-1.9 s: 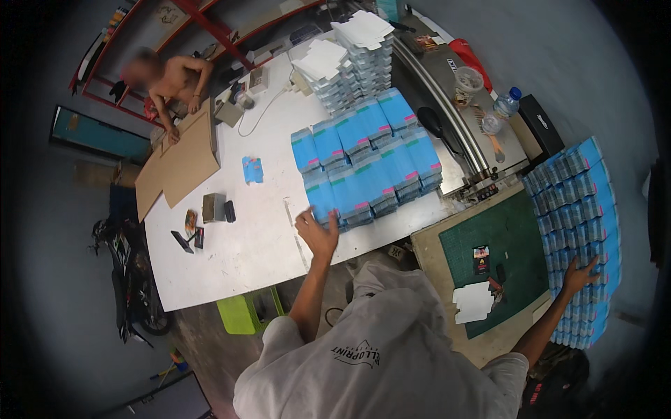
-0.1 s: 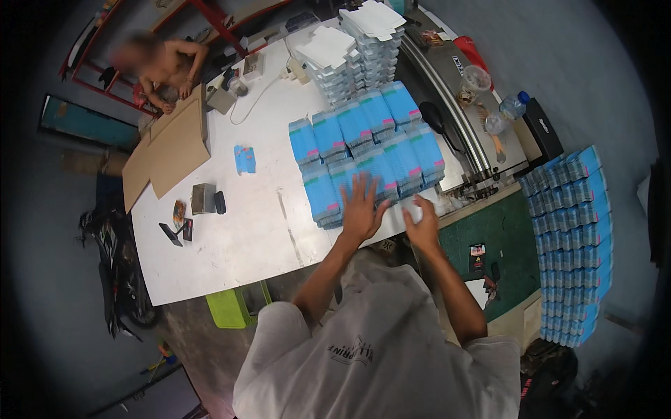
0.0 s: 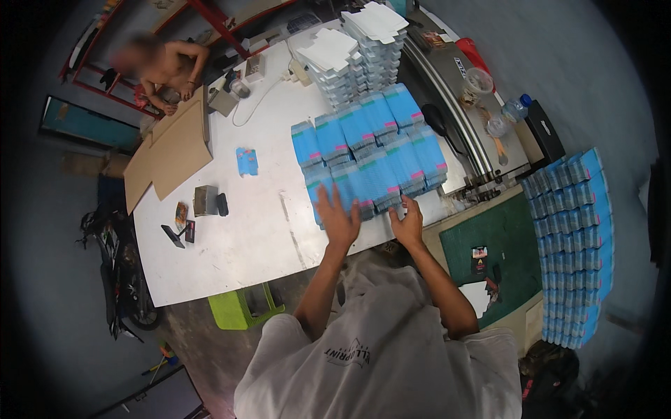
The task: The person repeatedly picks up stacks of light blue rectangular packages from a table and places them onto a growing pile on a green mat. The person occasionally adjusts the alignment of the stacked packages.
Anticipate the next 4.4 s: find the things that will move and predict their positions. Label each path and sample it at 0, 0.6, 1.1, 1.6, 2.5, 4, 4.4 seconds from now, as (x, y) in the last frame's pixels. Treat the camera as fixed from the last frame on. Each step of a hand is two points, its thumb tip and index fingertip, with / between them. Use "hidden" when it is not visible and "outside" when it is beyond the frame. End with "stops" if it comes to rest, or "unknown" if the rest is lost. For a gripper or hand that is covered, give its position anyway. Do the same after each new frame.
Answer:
wide bundle of light blue packages: (353, 185) (351, 188) (345, 188) (402, 192) (584, 345) (594, 318) (595, 316)
left hand: (357, 203)/(334, 185) (330, 197)/(315, 196) (325, 197)/(308, 194) (359, 198)/(341, 181) (569, 340)/(599, 312) (581, 324)/(604, 296) (582, 325)/(607, 301)
right hand: (392, 210)/(405, 195) (376, 205)/(391, 187) (361, 195)/(374, 187) (410, 216)/(431, 204) (574, 355)/(572, 356) (593, 319)/(600, 321) (595, 324)/(602, 325)

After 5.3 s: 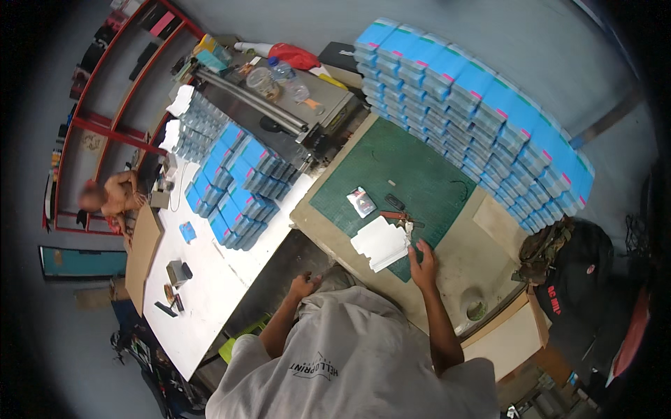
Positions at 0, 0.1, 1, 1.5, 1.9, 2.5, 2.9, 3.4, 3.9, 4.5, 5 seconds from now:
left hand: (321, 277)/(309, 273) (311, 280)/(301, 278) (261, 237)/(268, 233) (232, 237)/(237, 242) (238, 226)/(251, 230) (241, 226)/(254, 234) unknown
right hand: (413, 250)/(421, 241) (399, 241)/(409, 230) (314, 231)/(327, 221) (288, 212)/(302, 204) (278, 192)/(294, 197) (276, 193)/(290, 200) (263, 195)/(267, 201) (254, 212)/(261, 218) (255, 221)/(273, 226) (435, 132)/(434, 138) (434, 133)/(439, 133)

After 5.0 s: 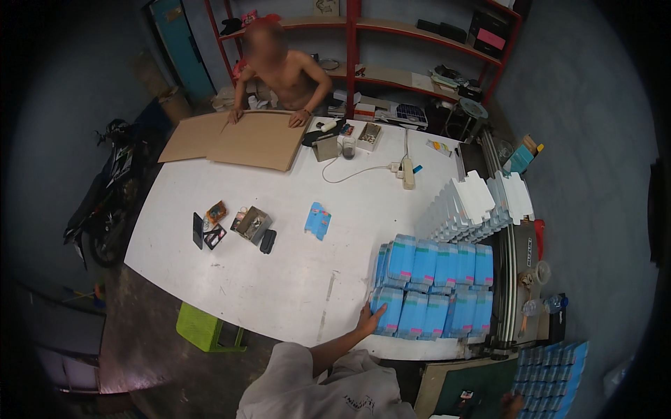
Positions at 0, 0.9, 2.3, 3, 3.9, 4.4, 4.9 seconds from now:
left hand: (385, 305)/(373, 299) (387, 308)/(373, 299) (372, 294)/(371, 295) (370, 289)/(366, 289) (366, 281)/(361, 280) (363, 277)/(353, 275) (365, 301)/(346, 282)
right hand: (516, 393)/(515, 391) (451, 386)/(450, 385) (377, 401)/(373, 403) (349, 414)/(346, 409) (343, 418)/(342, 414) outside/(350, 417) outside

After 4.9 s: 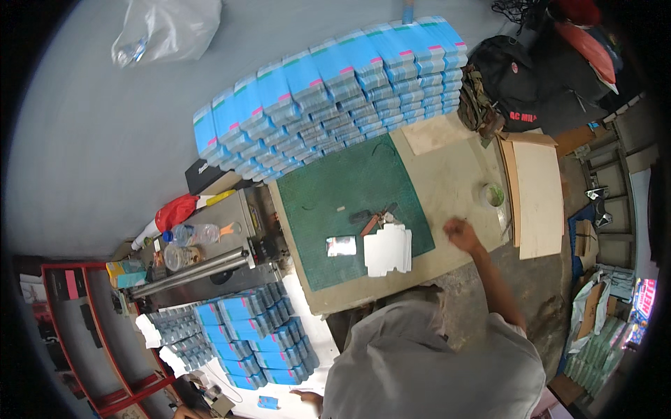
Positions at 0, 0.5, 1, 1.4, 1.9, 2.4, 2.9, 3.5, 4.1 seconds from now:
left hand: (294, 373)/(293, 380) (309, 371)/(304, 382) (306, 370)/(298, 380) (316, 370)/(308, 382) (330, 373)/(325, 384) (337, 379)/(337, 391) (338, 371)/(339, 382) (346, 371)/(345, 382) (340, 359)/(341, 367)
right hand: (447, 230)/(449, 226) (438, 134)/(440, 114) (420, 147)/(414, 127) (381, 156)/(373, 137) (333, 168)/(332, 151) (290, 189)/(291, 170) (291, 191)/(290, 168) (279, 198)/(278, 165) (266, 188)/(257, 155)

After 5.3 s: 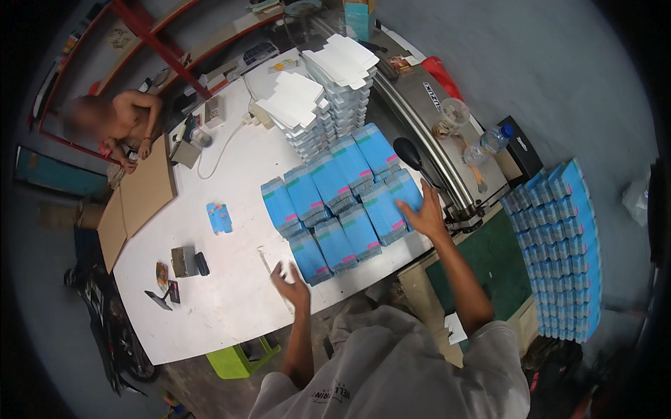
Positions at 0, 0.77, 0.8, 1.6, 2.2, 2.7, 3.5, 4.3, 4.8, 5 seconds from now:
small bundle of light blue packages: (393, 205) (464, 266) (471, 271) (496, 231) stops
left hand: (296, 265)/(286, 262) (433, 270)/(430, 250) (445, 276)/(444, 256) (481, 229)/(479, 212) (468, 276)/(470, 253) (404, 280)/(406, 266) (396, 277)/(396, 264) (366, 298)/(362, 290) (332, 313)/(328, 319) (334, 310)/(328, 315)
right hand: (406, 202)/(425, 184) (460, 266)/(469, 263) (470, 273)/(478, 271) (487, 248)/(498, 247) (497, 261)/(508, 259) (444, 259)/(453, 252) (430, 268)/(436, 261) (521, 227)/(541, 220) (565, 268)/(583, 263) (571, 301)/(585, 300)

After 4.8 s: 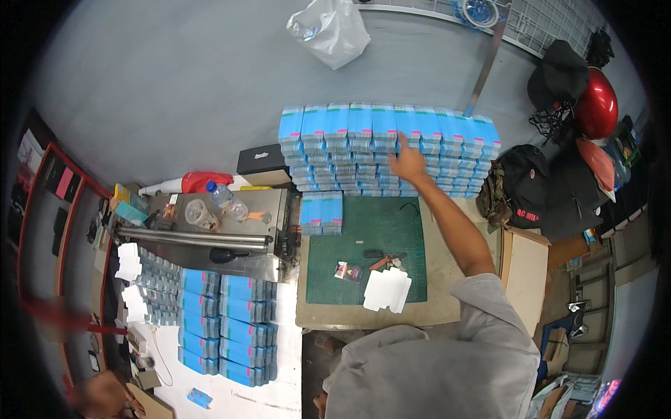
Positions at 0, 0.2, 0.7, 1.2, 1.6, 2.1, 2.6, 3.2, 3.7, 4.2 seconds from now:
left hand: (322, 383)/(324, 389) (321, 380)/(322, 386) (318, 372)/(324, 376) (328, 377)/(333, 378) (321, 377)/(327, 379) (323, 380)/(328, 382) (326, 385)/(331, 389) (338, 375)/(340, 377) (327, 371)/(332, 375) (332, 367)/(333, 370)
right hand: (392, 158)/(401, 131) (440, 157)/(450, 136) (472, 164)/(477, 133) (473, 161)/(477, 133) (440, 158)/(436, 127) (386, 160)/(385, 126) (326, 156)/(323, 125) (323, 142)/(307, 115) stops

